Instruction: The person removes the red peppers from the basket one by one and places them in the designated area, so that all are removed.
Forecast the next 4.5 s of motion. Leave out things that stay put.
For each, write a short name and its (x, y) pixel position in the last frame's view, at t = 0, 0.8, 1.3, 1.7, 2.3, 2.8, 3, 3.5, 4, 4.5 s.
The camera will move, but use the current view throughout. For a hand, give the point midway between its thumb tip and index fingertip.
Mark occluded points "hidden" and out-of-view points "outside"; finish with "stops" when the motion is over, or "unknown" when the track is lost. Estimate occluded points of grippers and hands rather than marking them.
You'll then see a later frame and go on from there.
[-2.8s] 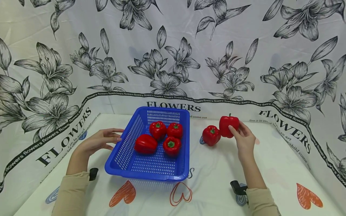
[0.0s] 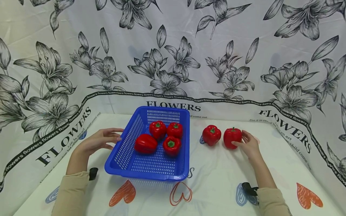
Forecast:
right hand: (236, 136) (237, 138) (235, 135) (231, 129) (213, 125) (197, 126) (191, 127) (179, 130) (171, 131) (163, 133)

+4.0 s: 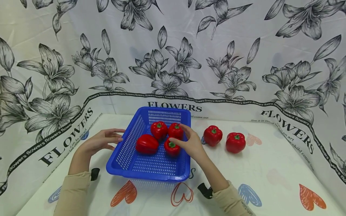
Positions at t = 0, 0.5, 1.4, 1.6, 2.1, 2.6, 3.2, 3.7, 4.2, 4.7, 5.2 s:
red bell pepper: (172, 148) (172, 148) (172, 147) (172, 147) (171, 147) (170, 146) (169, 147) (165, 143) (164, 137) (174, 133) (189, 132)
right hand: (172, 132) (164, 134) (163, 140) (163, 142) (165, 143) (164, 144) (163, 144) (163, 138) (168, 131) (180, 129) (196, 128)

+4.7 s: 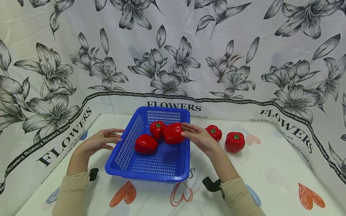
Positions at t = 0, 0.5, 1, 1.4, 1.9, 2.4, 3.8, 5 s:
red bell pepper: (174, 133) (188, 132) (204, 140) (207, 149) (207, 155) (203, 154) (207, 154) (207, 154)
right hand: (179, 129) (195, 128) (210, 135) (212, 143) (208, 147) (201, 147) (195, 139) (158, 141)

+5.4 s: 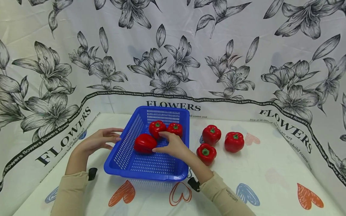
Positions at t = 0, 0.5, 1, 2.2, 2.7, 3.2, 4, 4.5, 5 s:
red bell pepper: (145, 144) (145, 144) (145, 144) (141, 152) (140, 159) (139, 156) (142, 144) (149, 139) (162, 132)
right hand: (152, 142) (147, 142) (143, 142) (138, 151) (135, 159) (133, 156) (138, 142) (146, 137) (158, 131)

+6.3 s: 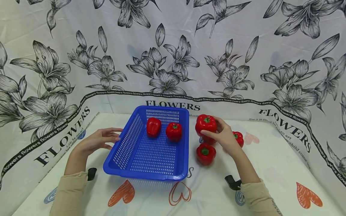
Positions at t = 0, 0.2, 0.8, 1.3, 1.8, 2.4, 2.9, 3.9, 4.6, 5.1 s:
red bell pepper: (206, 125) (213, 125) (235, 123) (251, 125) (255, 134) (254, 139) stops
right hand: (204, 123) (212, 123) (236, 120) (252, 122) (257, 132) (255, 138) (256, 139) (256, 132) (246, 121) (230, 117)

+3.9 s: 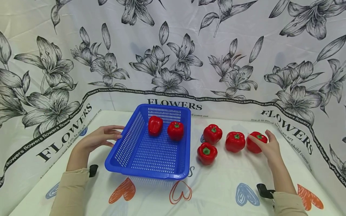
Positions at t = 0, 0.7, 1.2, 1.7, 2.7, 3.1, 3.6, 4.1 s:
right hand: (258, 133) (249, 122) (233, 117) (213, 116) (181, 115) (173, 116) (168, 116) (168, 120)

